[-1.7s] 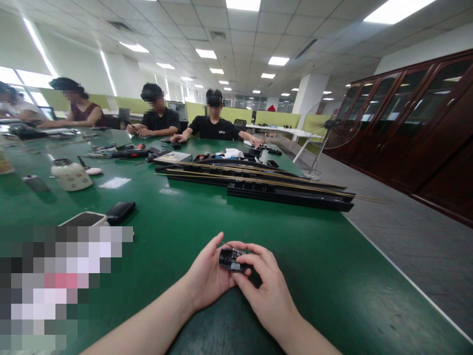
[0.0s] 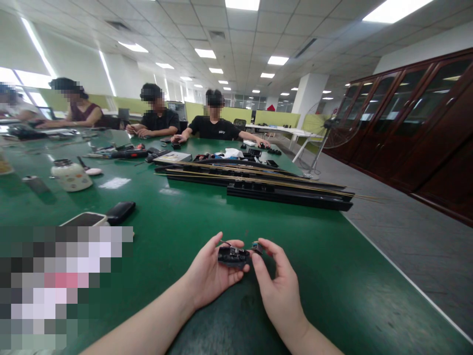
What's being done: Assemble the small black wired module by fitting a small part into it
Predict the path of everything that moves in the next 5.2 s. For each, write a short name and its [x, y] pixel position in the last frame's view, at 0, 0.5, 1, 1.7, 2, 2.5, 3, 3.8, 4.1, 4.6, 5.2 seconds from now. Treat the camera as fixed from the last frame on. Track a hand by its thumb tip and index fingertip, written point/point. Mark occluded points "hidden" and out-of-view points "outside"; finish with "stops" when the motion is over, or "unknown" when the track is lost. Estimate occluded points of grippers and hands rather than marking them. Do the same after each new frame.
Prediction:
small grey part: [256, 247] [261, 243] [263, 242] [262, 243] [261, 243] [258, 244] [248, 253] [237, 266] [234, 265] [231, 267] [238, 260]
right hand: [257, 258]/[258, 243] [263, 251]/[263, 239] [264, 248]/[265, 240] [262, 247]/[263, 241] [261, 248]/[262, 240] [257, 250]/[258, 241] [250, 265]/[247, 251] [241, 275]/[234, 265] [240, 278]/[231, 262] [242, 278]/[238, 252] [247, 272]/[243, 245]

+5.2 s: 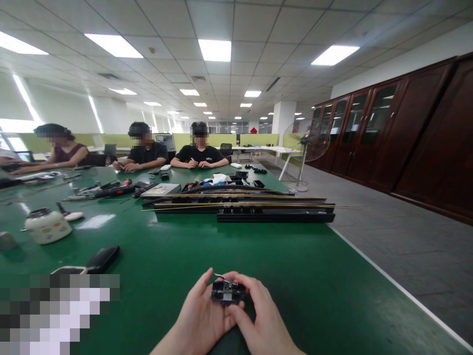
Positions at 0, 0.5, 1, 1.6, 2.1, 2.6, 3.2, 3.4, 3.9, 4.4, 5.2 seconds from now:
black wired module: [228, 292] [225, 293] [223, 296] [221, 298] [223, 297] [225, 297] [223, 296] [223, 296] [223, 295] [223, 297] [219, 298]
small grey part: [228, 296] [226, 297] [224, 300] [227, 304] [236, 290] [251, 270] [255, 267] [254, 267] [253, 270] [238, 289] hidden
right hand: [238, 308]/[232, 279] [236, 309]/[228, 281] [235, 317]/[228, 290] [238, 314]/[225, 304] [241, 298]/[236, 290] [254, 277]/[253, 264] [258, 272]/[255, 262] [258, 271]/[255, 264] [253, 274]/[254, 265] [241, 299]/[235, 286] [230, 314]/[221, 299]

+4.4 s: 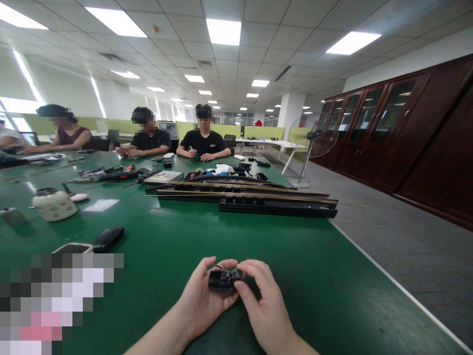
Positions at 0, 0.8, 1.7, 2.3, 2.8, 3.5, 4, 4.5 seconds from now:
black wired module: [224, 280] [220, 281] [211, 320] [210, 317] [219, 320] [221, 318] [214, 326] [216, 328]
small grey part: [239, 274] hidden [212, 325] [213, 327] [221, 327] [222, 327] [219, 335] [221, 336]
left hand: [219, 259]/[232, 264] [219, 257]/[230, 263] [202, 290]/[215, 299] [205, 291]/[213, 299] [216, 289]/[226, 297] [215, 291]/[226, 296] [210, 295]/[222, 303] [207, 297]/[223, 305]
right hand: [241, 283]/[236, 271] [230, 296]/[222, 282] [228, 354]/[234, 289] [220, 347]/[208, 328] outside/[224, 312] [238, 347]/[228, 308] outside/[220, 324] [230, 353]/[217, 332]

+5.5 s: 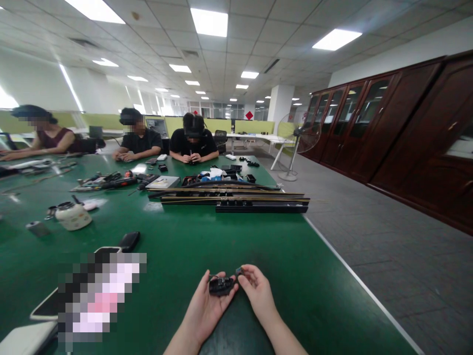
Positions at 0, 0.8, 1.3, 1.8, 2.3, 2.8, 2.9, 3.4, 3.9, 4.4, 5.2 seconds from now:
small grey part: [239, 270] [253, 263] [257, 262] [257, 263] [228, 278] [222, 291] [221, 290] [223, 289] [222, 289] [222, 289] [226, 292]
right hand: [239, 276]/[240, 270] [256, 267]/[255, 259] [260, 265]/[258, 259] [259, 265]/[258, 259] [231, 284]/[228, 274] [225, 296]/[218, 287] [225, 296]/[218, 286] [233, 295]/[227, 276] [232, 296]/[228, 278] [230, 297]/[227, 280] [230, 300]/[226, 290]

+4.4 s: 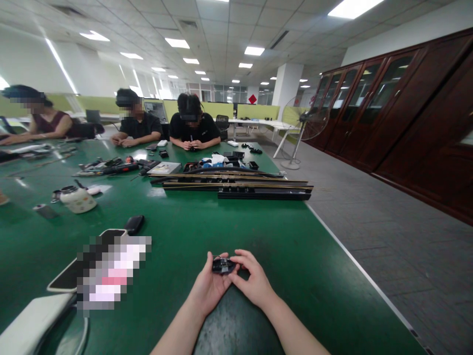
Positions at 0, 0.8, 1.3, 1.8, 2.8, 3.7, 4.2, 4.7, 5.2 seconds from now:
small grey part: [225, 269] [229, 271] [238, 262] [246, 251] [257, 243] [260, 243] [258, 243] [250, 249] [232, 260]
right hand: [233, 276]/[230, 261] [233, 279]/[229, 270] [238, 266]/[238, 260] [246, 256]/[249, 246] [261, 246]/[259, 241] [264, 245]/[260, 242] [262, 247]/[259, 242] [252, 252]/[252, 247] [230, 268]/[226, 260]

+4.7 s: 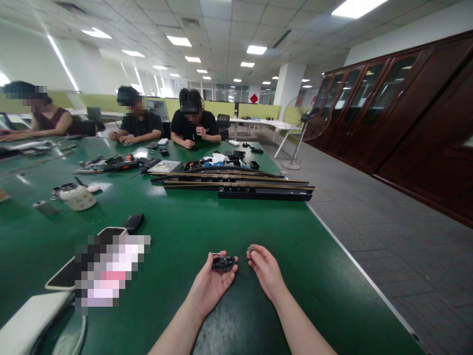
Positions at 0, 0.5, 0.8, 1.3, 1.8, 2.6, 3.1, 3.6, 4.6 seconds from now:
small grey part: [250, 249] [232, 261] hidden hidden hidden [225, 266] [231, 261] [230, 262] [226, 272]
left hand: [217, 254]/[226, 253] [217, 255]/[225, 254] [217, 255]/[224, 254] [219, 256]/[225, 254] [219, 255]/[226, 254] [218, 255]/[226, 255] [224, 261]/[227, 248] [224, 265]/[225, 248] [215, 254]/[226, 251]
right hand: [252, 252]/[252, 247] [230, 269]/[226, 260] [228, 274]/[222, 264] [231, 272]/[224, 262] [233, 270]/[227, 261] [232, 276]/[228, 260] [237, 267]/[240, 250] [236, 268]/[236, 253] [230, 280]/[226, 268]

